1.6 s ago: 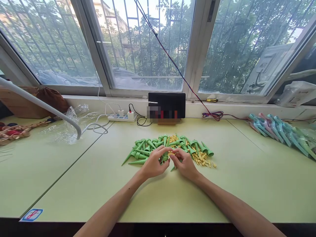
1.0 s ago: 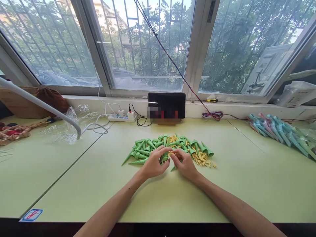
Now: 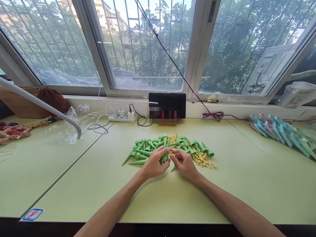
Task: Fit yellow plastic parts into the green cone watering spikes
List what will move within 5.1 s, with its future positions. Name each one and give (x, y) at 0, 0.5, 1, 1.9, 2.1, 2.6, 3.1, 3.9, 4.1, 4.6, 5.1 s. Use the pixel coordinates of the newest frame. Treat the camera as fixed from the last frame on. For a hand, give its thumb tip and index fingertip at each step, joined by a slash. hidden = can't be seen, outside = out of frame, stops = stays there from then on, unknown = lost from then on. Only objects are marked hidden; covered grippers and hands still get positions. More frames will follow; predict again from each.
green cone watering spike: (165, 157) (165, 157) (164, 158) (164, 158) (164, 157) (165, 155) (165, 151) stops
left hand: (169, 161)/(175, 151) (168, 161)/(175, 152) (168, 160)/(175, 152) (168, 160)/(175, 151) (169, 159)/(175, 151) (170, 155)/(174, 153) (170, 155)/(168, 140) (170, 156)/(169, 147) (170, 156)/(169, 148) (170, 157)/(170, 156) (171, 157)/(170, 157)

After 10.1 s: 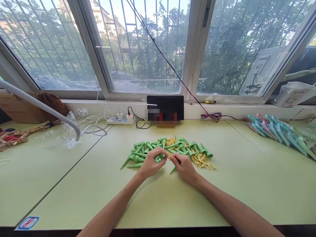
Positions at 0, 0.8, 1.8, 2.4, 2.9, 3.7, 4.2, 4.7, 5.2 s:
green cone watering spike: (160, 157) hidden hidden hidden hidden hidden hidden (122, 152) (122, 152)
left hand: (165, 158)/(169, 159) (163, 149)/(159, 137) (170, 163)/(175, 160) (170, 161)/(173, 158) (168, 157)/(172, 156) (124, 144)/(130, 141) (125, 140)/(127, 138) (153, 147)/(156, 145) (161, 153)/(162, 157)
right hand: (171, 157)/(171, 163) (168, 162)/(177, 171) (180, 149)/(182, 158) (181, 148)/(182, 157) (179, 150)/(182, 159) (177, 153)/(184, 162) (176, 154)/(181, 163) (174, 155)/(175, 161) (172, 161)/(172, 164)

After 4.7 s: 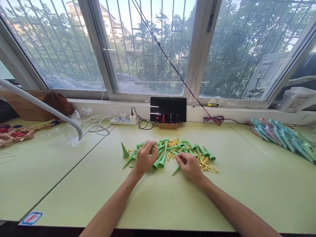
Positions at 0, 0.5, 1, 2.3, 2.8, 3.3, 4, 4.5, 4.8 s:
green cone watering spike: (177, 170) (175, 170) (178, 171) (174, 164) (169, 163) (169, 165) stops
left hand: (155, 148)/(158, 146) (163, 154)/(163, 158) (165, 158)/(166, 162) (168, 156)/(168, 160) (167, 154)/(165, 160) (171, 160)/(167, 165) (169, 159)/(165, 163) stops
right hand: (176, 157)/(177, 162) (174, 162)/(173, 166) (174, 162)/(174, 167) (174, 157)/(174, 158) (171, 170)/(168, 163) (172, 168)/(168, 161) (180, 157)/(177, 149) (182, 156)/(179, 151) (181, 156)/(178, 152)

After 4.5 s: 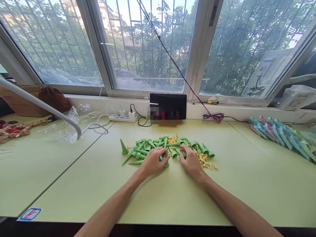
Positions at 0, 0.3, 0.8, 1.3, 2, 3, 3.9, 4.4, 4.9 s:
right hand: (181, 153)/(178, 148) (180, 153)/(178, 149) (184, 151)/(179, 151) (186, 155)/(180, 152) (182, 156)/(179, 154) (172, 158)/(172, 165) (171, 161)/(171, 162) (170, 163)/(172, 166) (171, 163)/(171, 166)

